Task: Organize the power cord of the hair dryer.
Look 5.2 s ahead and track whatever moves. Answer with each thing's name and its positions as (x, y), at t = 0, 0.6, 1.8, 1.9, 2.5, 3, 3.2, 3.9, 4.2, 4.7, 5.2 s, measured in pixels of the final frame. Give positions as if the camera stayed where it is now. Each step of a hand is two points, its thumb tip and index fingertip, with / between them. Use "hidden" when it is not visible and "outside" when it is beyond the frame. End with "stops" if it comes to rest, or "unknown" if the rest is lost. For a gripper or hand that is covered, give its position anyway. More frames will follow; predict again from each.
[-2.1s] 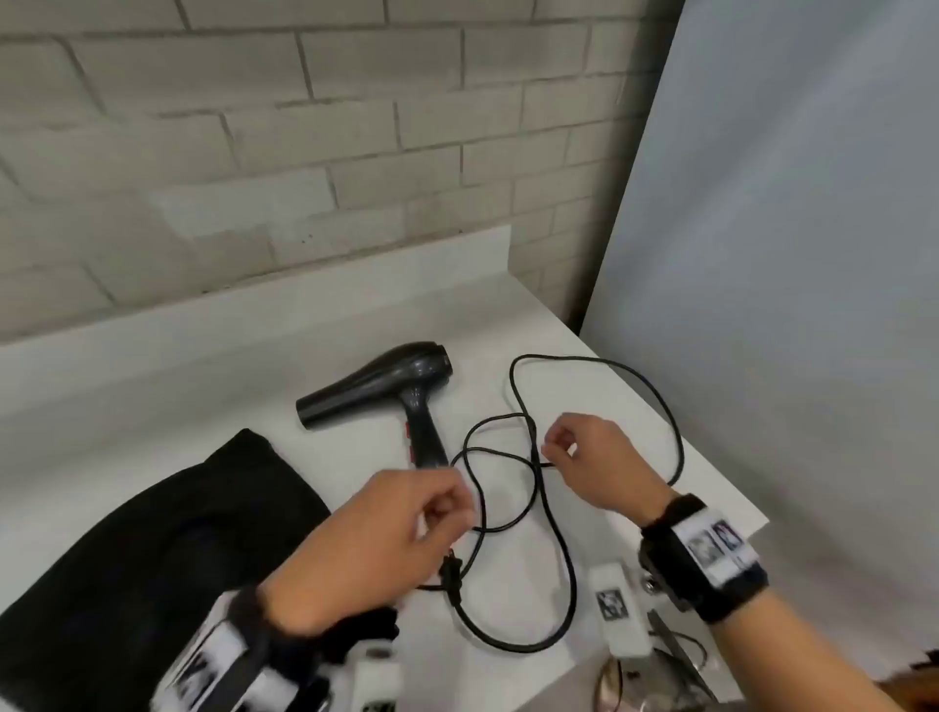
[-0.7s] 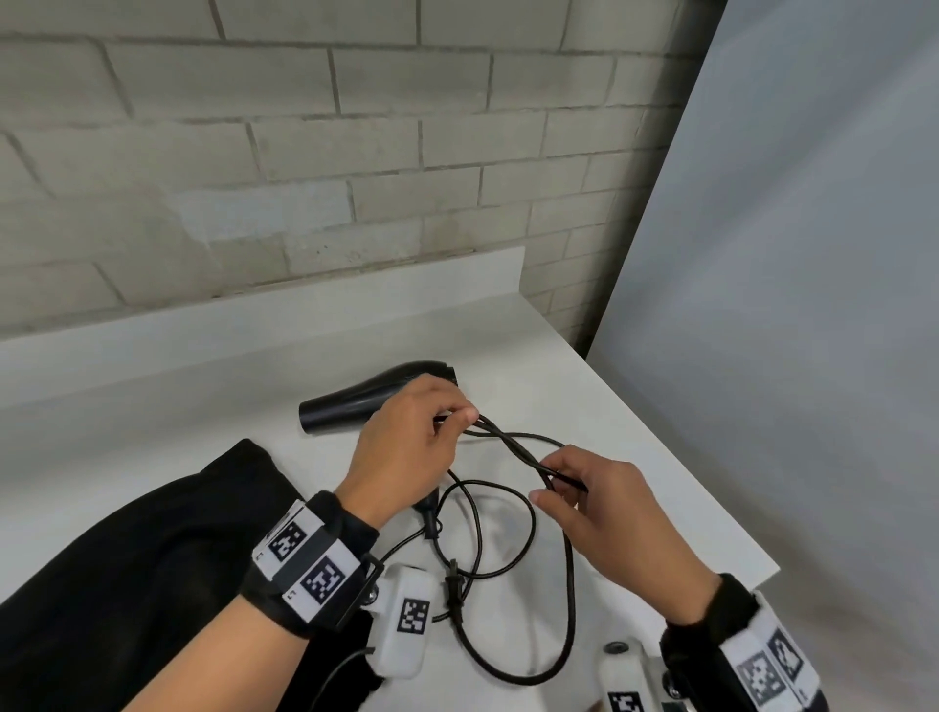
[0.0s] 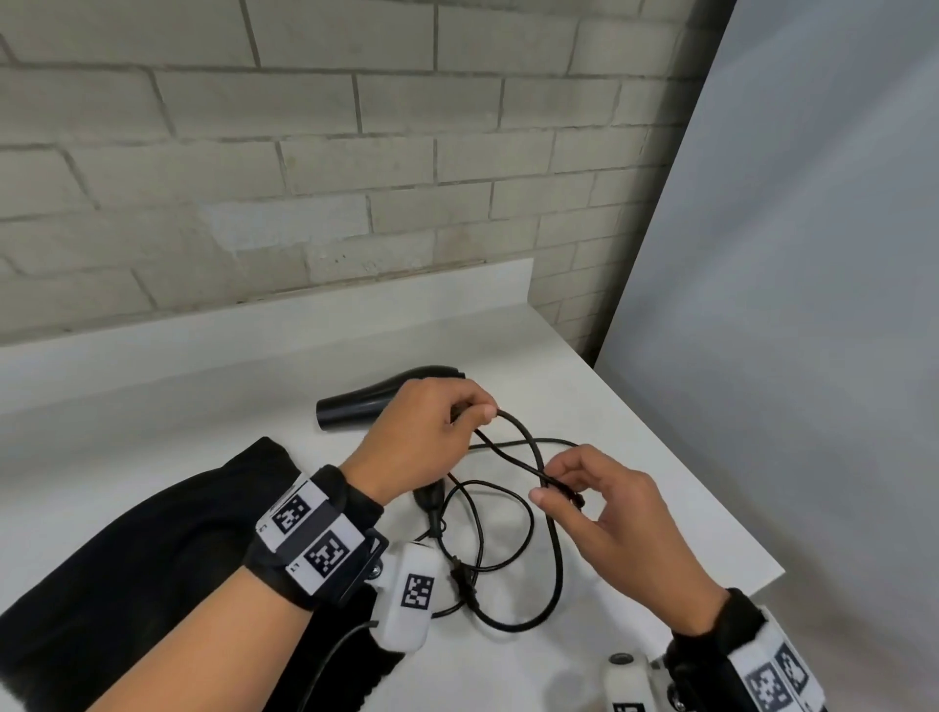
black hair dryer: (390, 393) (390, 393) (390, 393) (390, 393) (390, 393) (390, 393) (390, 393) (390, 393) (406, 400) (406, 423) (394, 425)
black power cord: (521, 477) (468, 491) (520, 558) (518, 558) (491, 545) (354, 533) (346, 554) (488, 510) (506, 504) (462, 421) (517, 487)
left hand: (489, 403)/(497, 413) (393, 296)/(417, 307) (432, 613)/(435, 581) (434, 614)/(430, 590) (401, 534)/(384, 551) (157, 296)/(185, 346) (201, 333)/(210, 392) (402, 583)/(458, 558) (419, 533)/(426, 530) (392, 398)/(408, 387) (333, 384)/(351, 383)
right hand: (533, 496)/(547, 486) (518, 572)/(536, 512) (623, 494)/(608, 507) (603, 497)/(594, 520) (494, 445)/(495, 418) (393, 566)/(401, 519) (392, 557)/(389, 522) (556, 377)/(522, 407) (597, 393)/(582, 427) (442, 506)/(443, 478) (647, 308)/(627, 328)

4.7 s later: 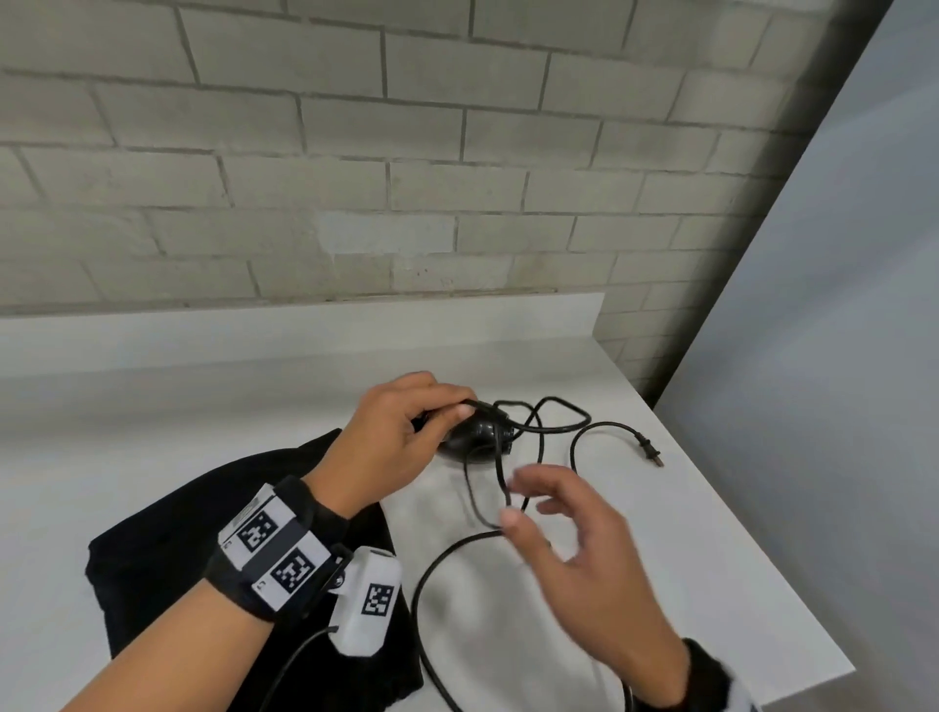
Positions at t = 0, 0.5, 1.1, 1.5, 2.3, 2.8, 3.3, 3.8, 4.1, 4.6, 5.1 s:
black hair dryer: (472, 433) (460, 434) (417, 473) (416, 481) (405, 499) (413, 499) (420, 516) (426, 520) (429, 515) (415, 514) (419, 521)
black power cord: (528, 440) (576, 514) (515, 505) (453, 432) (402, 465) (475, 523) (445, 433) (463, 411) (457, 405) (405, 403) (394, 424)
left hand: (465, 407)/(481, 399) (413, 385)/(429, 387) (392, 346)/(405, 360) (387, 343)/(370, 391) (289, 346)/(322, 367) (308, 332)/(347, 358) (400, 371)/(460, 425) (415, 379)/(418, 456) (401, 370)/(408, 428) (292, 351)/(355, 322) (356, 356)/(392, 324)
right hand: (505, 516)/(506, 491) (732, 357)/(709, 374) (553, 404)/(566, 368) (434, 345)/(441, 317) (428, 512)/(422, 509) (493, 540)/(495, 541) (448, 426)/(447, 428) (433, 386)/(450, 398) (452, 383)/(448, 402) (504, 509)/(496, 511) (484, 570)/(489, 569)

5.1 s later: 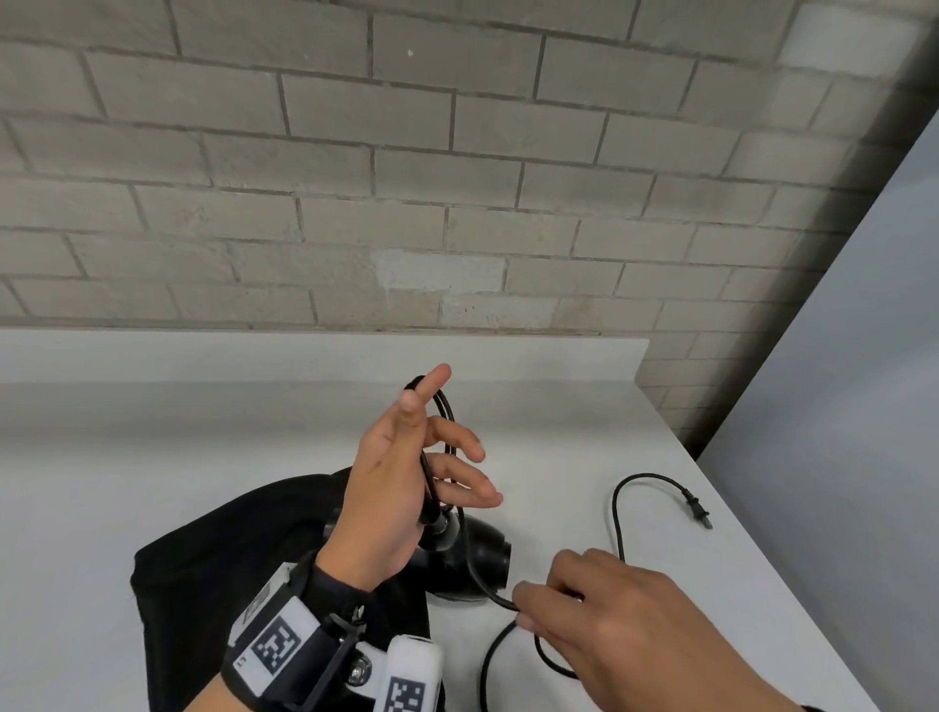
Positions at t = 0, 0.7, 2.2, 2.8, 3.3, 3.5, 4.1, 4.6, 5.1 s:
black hair dryer: (458, 561) (452, 587) (462, 561) (449, 574) (457, 573) (456, 574) (452, 576) (460, 576) (466, 560)
black power cord: (448, 462) (506, 462) (488, 450) (506, 456) (500, 463) (500, 466) (495, 479) (498, 479) (483, 460)
left hand: (419, 394)/(450, 364) (500, 449)/(531, 493) (441, 434)/(472, 461) (471, 475)/(483, 512) (477, 491)/(494, 516) (484, 500)/(485, 520) (477, 512)/(493, 525) (474, 513)/(490, 523) (455, 474)/(468, 489)
right hand: (529, 623)/(533, 621) (506, 474)/(512, 452) (557, 519)/(545, 505) (494, 463)/(522, 404) (512, 433)/(523, 453) (504, 448)/(527, 447) (514, 460)/(511, 453) (524, 454)/(511, 449) (549, 480)/(537, 477)

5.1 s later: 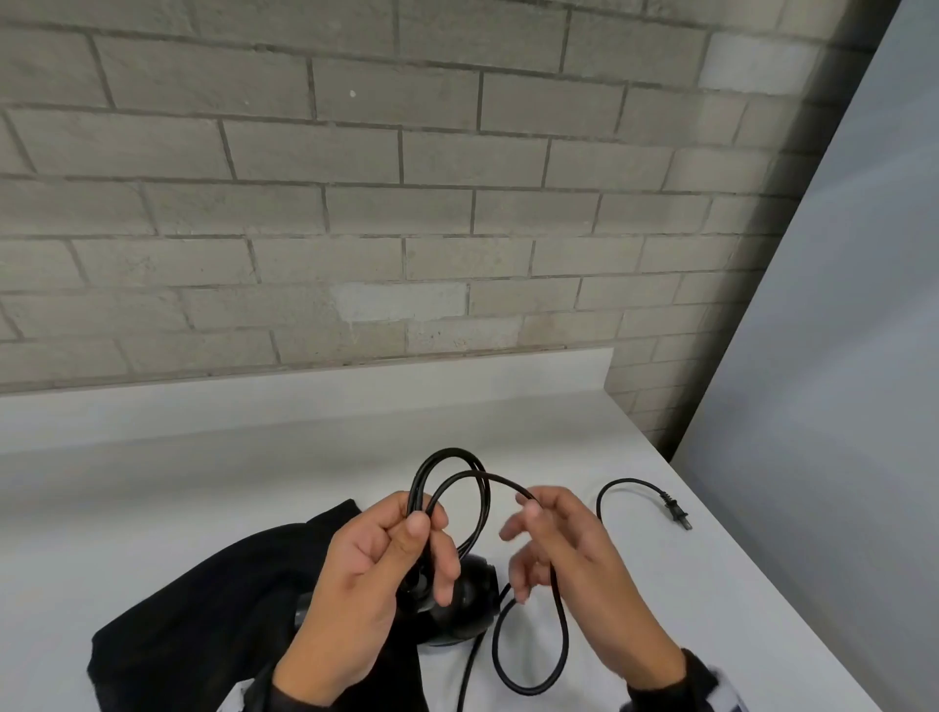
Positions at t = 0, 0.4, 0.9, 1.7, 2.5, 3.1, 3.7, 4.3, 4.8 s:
black hair dryer: (448, 606) (457, 610) (454, 612) (427, 620) (462, 612) (475, 605) (445, 600) (447, 621) (458, 624)
black power cord: (458, 496) (472, 499) (479, 493) (394, 438) (474, 449) (453, 452) (417, 441) (431, 466) (445, 460)
left hand: (428, 519)/(444, 528) (450, 527)/(465, 536) (451, 515)/(464, 536) (355, 456)/(379, 462) (467, 455)/(477, 482) (440, 450)/(459, 460) (395, 450)/(417, 469) (415, 468)/(430, 495) (459, 459)/(470, 489)
right hand: (526, 509)/(515, 505) (517, 516)/(506, 520) (500, 497)/(513, 505) (526, 545)/(520, 545) (496, 521)/(495, 530) (507, 583)/(508, 600) (533, 551)/(548, 547) (561, 443)/(547, 448) (475, 549)/(466, 540)

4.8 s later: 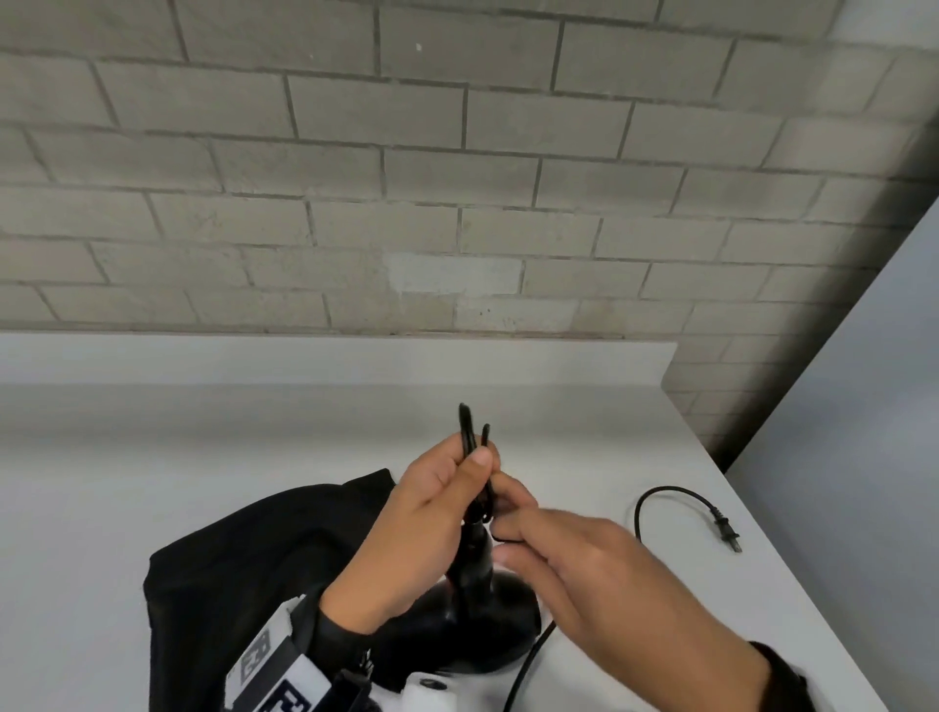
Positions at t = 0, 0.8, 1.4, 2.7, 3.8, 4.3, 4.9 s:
black hair dryer: (469, 622) (455, 634) (453, 646) (456, 648) (462, 662) stops
black power cord: (474, 452) (511, 498) (510, 522) (538, 543) (530, 539) (530, 525) (521, 520)
left hand: (489, 452)/(499, 484) (490, 487)/(501, 523) (489, 505)/(499, 533) (486, 510)/(484, 558) (489, 513)/(488, 548) (480, 497)/(496, 525) (464, 496)/(495, 522)
right hand: (494, 552)/(487, 540) (539, 475)/(518, 457) (529, 509)/(495, 491) (547, 533)/(547, 528) (531, 472)/(516, 454) (528, 550)/(522, 525) (542, 493)/(519, 503)

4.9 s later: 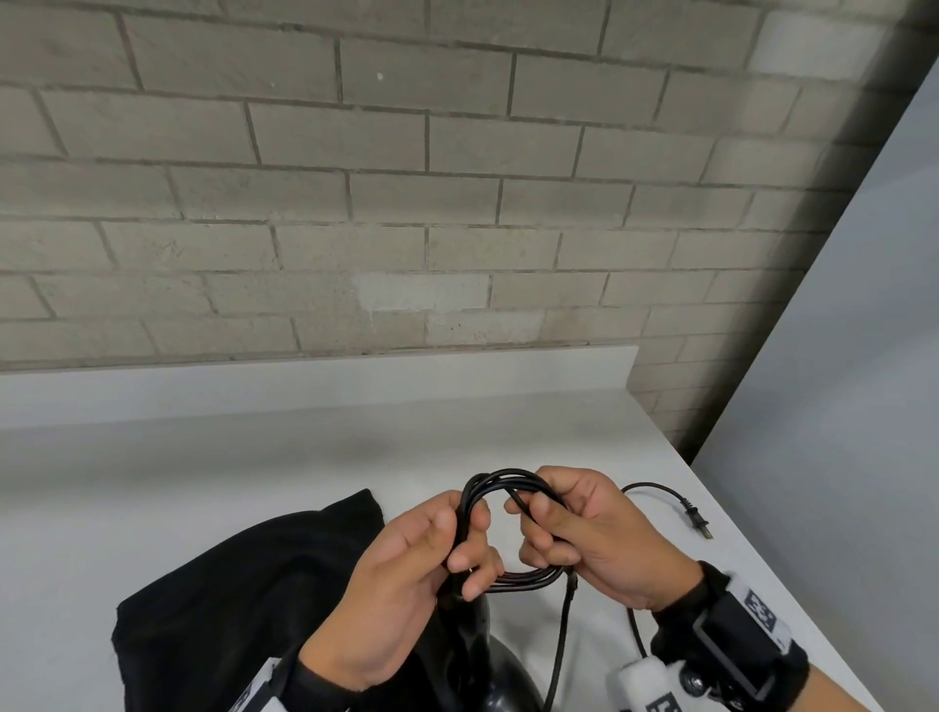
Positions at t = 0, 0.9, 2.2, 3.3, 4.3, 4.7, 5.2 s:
black power cord: (514, 526) (517, 523) (524, 533) (530, 506) stops
left hand: (458, 507)/(488, 530) (472, 495)/(510, 483) (488, 493)/(523, 485) (520, 490)/(529, 508) (512, 471)/(511, 507) (523, 461)/(523, 491) (517, 466)/(510, 503)
right hand: (531, 497)/(509, 510) (501, 534)/(527, 475) (558, 489)/(535, 487) (506, 552)/(486, 558) (618, 430)/(631, 384) (547, 522)/(551, 531) (799, 438)/(772, 444)

